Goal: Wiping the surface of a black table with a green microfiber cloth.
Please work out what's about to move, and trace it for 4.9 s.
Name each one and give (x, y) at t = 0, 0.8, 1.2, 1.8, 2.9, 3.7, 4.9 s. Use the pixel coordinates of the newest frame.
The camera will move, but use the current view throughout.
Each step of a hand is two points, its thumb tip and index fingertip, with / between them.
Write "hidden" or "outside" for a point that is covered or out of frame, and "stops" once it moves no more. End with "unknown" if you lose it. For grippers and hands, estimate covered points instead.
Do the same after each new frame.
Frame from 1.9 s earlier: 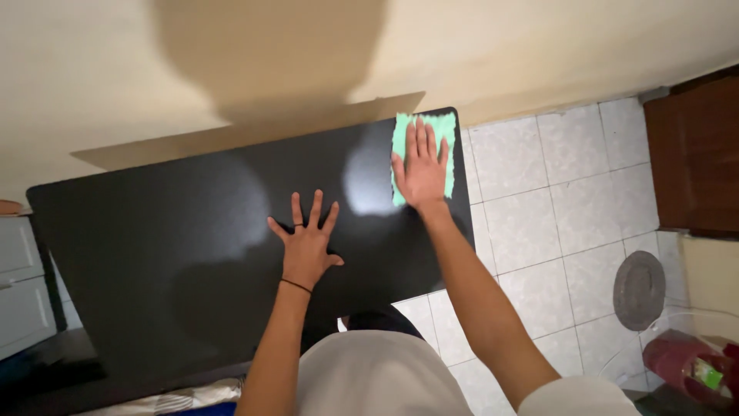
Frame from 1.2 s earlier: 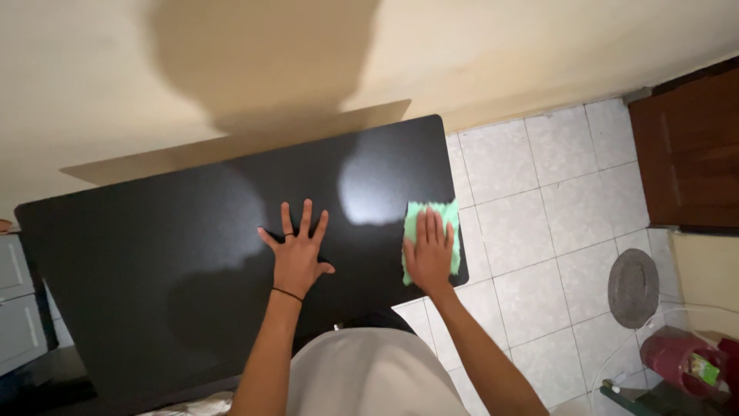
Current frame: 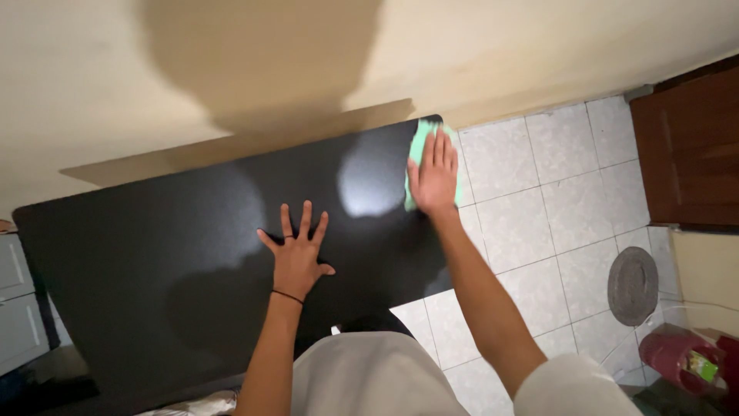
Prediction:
green microfiber cloth: (433, 165) (430, 241) (430, 150) (433, 260) (412, 259) (409, 244) (379, 234)
left hand: (331, 274)/(326, 215) (332, 272)/(327, 212) (333, 274)/(329, 214) (336, 270)/(330, 209) (327, 302)/(304, 251) (309, 323)/(305, 269) (310, 327)/(302, 270)
right hand: (410, 160)/(434, 132) (402, 243)/(420, 215) (403, 142)/(428, 114) (405, 265)/(420, 238) (382, 253)/(409, 233) (379, 240)/(406, 219) (353, 260)/(356, 227)

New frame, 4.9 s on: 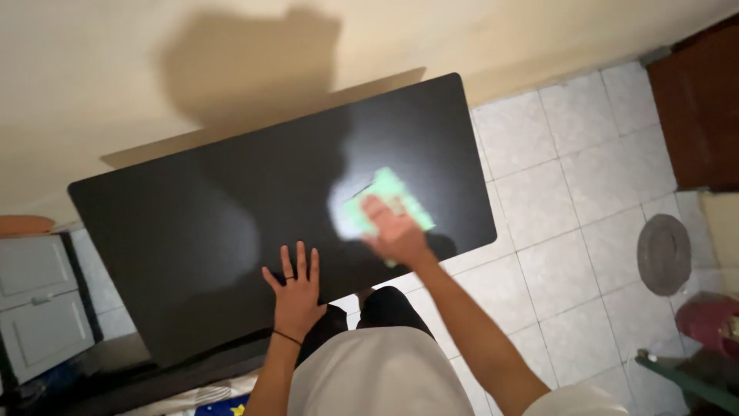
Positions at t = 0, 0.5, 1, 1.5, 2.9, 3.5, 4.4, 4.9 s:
green microfiber cloth: (387, 210) (392, 220) (453, 219) (354, 246) (384, 199) (332, 243) (328, 248) (244, 262)
left hand: (324, 306)/(313, 250) (324, 308)/(307, 255) (282, 310)/(286, 268) (282, 307)/(285, 267) (246, 335)/(241, 281) (247, 334)/(240, 282) (233, 336)/(191, 305) (235, 340)/(186, 328)
right hand: (362, 237)/(363, 205) (363, 223)/(381, 196) (425, 217)/(450, 193) (326, 252)/(343, 223) (356, 193)/(377, 166) (316, 270)/(306, 243) (306, 261)/(307, 231) (225, 286)/(215, 256)

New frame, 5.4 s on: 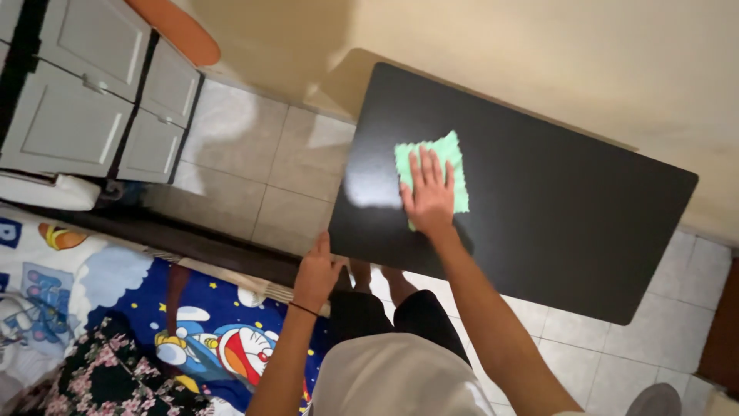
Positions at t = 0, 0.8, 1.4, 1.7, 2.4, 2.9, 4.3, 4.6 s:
green microfiber cloth: (432, 177) (416, 201) (373, 245) (360, 245) (376, 201) (402, 125) (377, 225) (504, 170)
left hand: (343, 261)/(325, 230) (308, 235)/(325, 237) (293, 237)/(317, 236) (299, 237)/(322, 238) (314, 220)/(328, 214) (312, 207)/(329, 204) (305, 200)/(325, 198) (307, 199)/(327, 197)
right hand: (398, 186)/(407, 154) (385, 211)/(392, 181) (366, 272)/(340, 258) (345, 275)/(322, 260) (356, 229)/(352, 203) (373, 154)/(366, 122) (366, 258)/(349, 234) (478, 171)/(495, 143)

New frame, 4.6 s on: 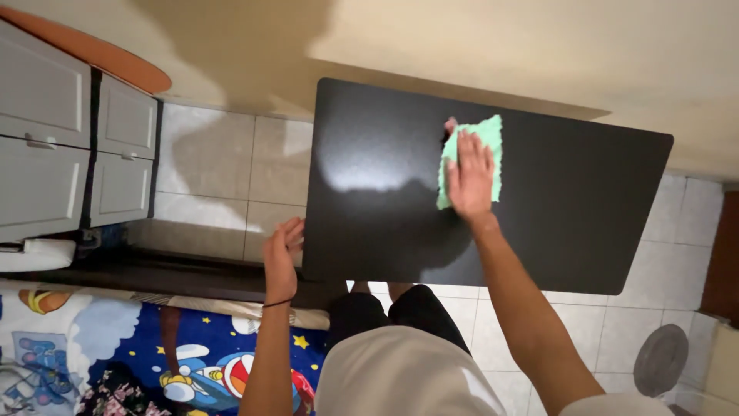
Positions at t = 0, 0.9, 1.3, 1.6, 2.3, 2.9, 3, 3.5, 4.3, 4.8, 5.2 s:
green microfiber cloth: (470, 163) (444, 177) (362, 212) (342, 245) (466, 248) (346, 225) (357, 212) (424, 184) (350, 135) (442, 133) (511, 171)
left hand: (276, 227)/(298, 220) (280, 226)/(293, 216) (271, 221)/(292, 214) (274, 218)/(292, 212) (315, 226)/(298, 207) (291, 217)/(300, 212) (290, 218)/(298, 211) (291, 207)/(301, 201) (288, 211)/(299, 203) (376, 231)/(351, 169) (374, 236)/(357, 166)
right hand: (444, 167)/(456, 137) (417, 185)/(420, 159) (335, 230)/(335, 204) (329, 275)/(308, 262) (438, 249)/(450, 227) (321, 248)/(311, 219) (334, 239)/(325, 209) (392, 188)/(411, 161) (317, 157)/(323, 117) (409, 130)/(432, 99) (483, 153)/(519, 141)

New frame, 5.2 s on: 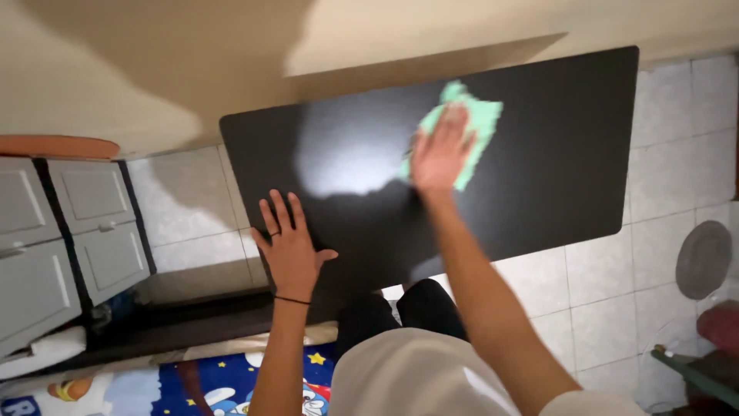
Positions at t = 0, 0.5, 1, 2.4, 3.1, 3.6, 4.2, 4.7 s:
green microfiber cloth: (454, 138) (438, 182) (408, 198) (521, 227) (527, 191) (410, 206) (502, 139) (501, 120)
left hand: (335, 255)/(288, 194) (339, 252)/(291, 193) (342, 252)/(294, 193) (341, 253)/(316, 186) (376, 243)/(366, 171) (370, 244)/(361, 175) stops
right hand: (420, 129)/(452, 104) (407, 198)/(417, 165) (378, 210)/(390, 179) (489, 224)/(515, 201) (497, 188)/(514, 162) (382, 224)/(375, 197) (471, 135)/(496, 110) (467, 129)/(480, 97)

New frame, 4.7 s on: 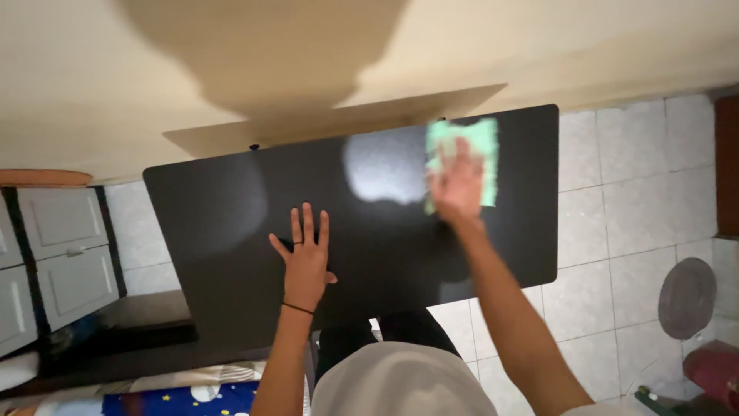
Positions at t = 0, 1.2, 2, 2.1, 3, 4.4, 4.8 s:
green microfiber cloth: (462, 163) (501, 160) (523, 151) (531, 146) (505, 217) (459, 271) (377, 289)
left hand: (332, 280)/(324, 212) (325, 280)/(314, 212) (321, 285)/(311, 215) (320, 287)/(309, 217) (324, 285)/(311, 214) (327, 278)/(314, 206) (329, 275)/(315, 204)
right hand: (430, 170)/(443, 140) (476, 148)/(504, 126) (490, 149)/(515, 119) (512, 141)/(539, 114) (471, 216)/(493, 191) (426, 266)/(453, 247) (355, 311)/(354, 285)

